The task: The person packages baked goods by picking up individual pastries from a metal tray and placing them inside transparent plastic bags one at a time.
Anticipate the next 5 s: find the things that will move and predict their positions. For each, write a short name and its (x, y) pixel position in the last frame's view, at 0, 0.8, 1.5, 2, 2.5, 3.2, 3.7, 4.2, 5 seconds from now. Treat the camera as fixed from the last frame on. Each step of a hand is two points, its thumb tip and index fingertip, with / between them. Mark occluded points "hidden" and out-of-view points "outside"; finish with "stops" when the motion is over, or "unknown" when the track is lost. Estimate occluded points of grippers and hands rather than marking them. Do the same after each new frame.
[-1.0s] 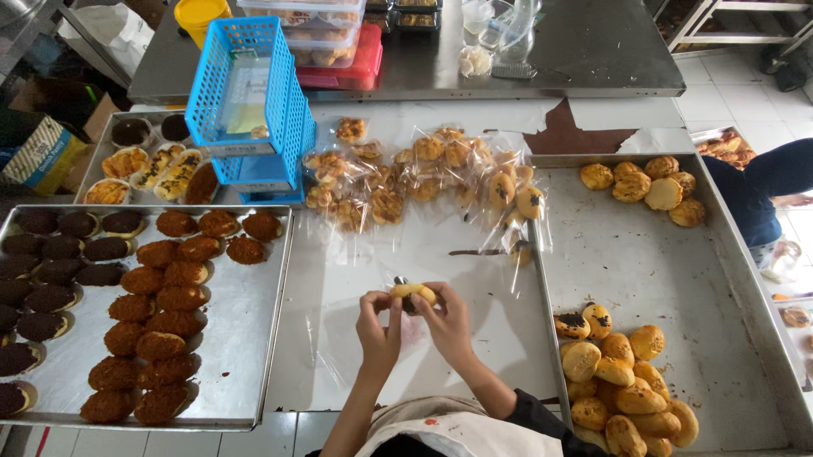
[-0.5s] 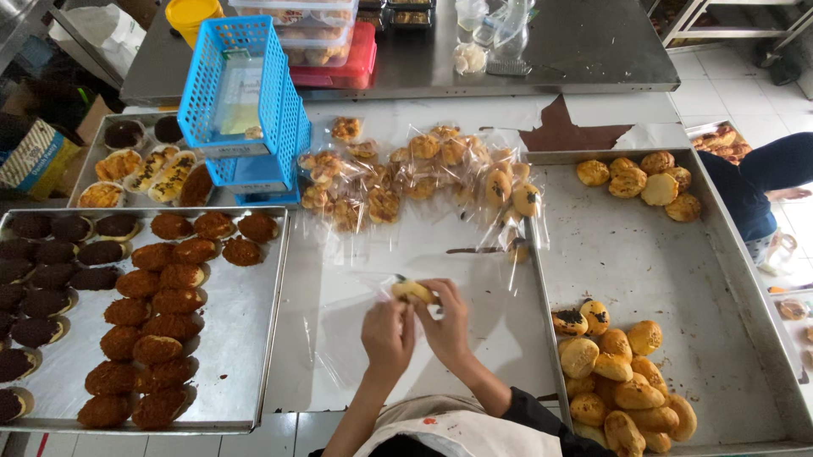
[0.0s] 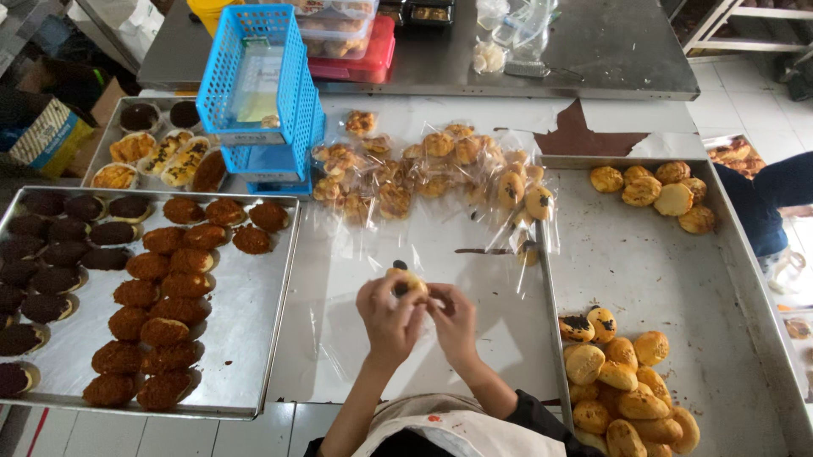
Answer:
chocolate-topped bun in clear bag: (406, 284) (404, 283) (446, 291) (512, 167) (503, 155) stops
golden oval bun with chocolate sprinkles: (602, 324) (602, 324) (602, 324) hidden hidden (494, 281) (437, 290) (438, 287) (425, 304)
clear plastic bag: hidden hidden hidden (381, 321) (383, 320) (391, 320) (393, 322) (392, 322) (414, 320)
left hand: (414, 301)/(407, 293) (391, 285)/(392, 264) (411, 301)/(434, 318) (393, 308)/(377, 294) (371, 304)/(362, 301) (390, 291)/(399, 290) (410, 296)/(418, 293) (408, 290)/(417, 287) (418, 302)/(417, 279)
right hand: (426, 299)/(425, 287) (427, 302)/(425, 297) (450, 282)/(449, 276) (536, 147)/(532, 155) (561, 255)/(571, 239) (508, 276)/(513, 262) (445, 288)/(448, 274) (448, 286)/(450, 272) (437, 300)/(438, 285)

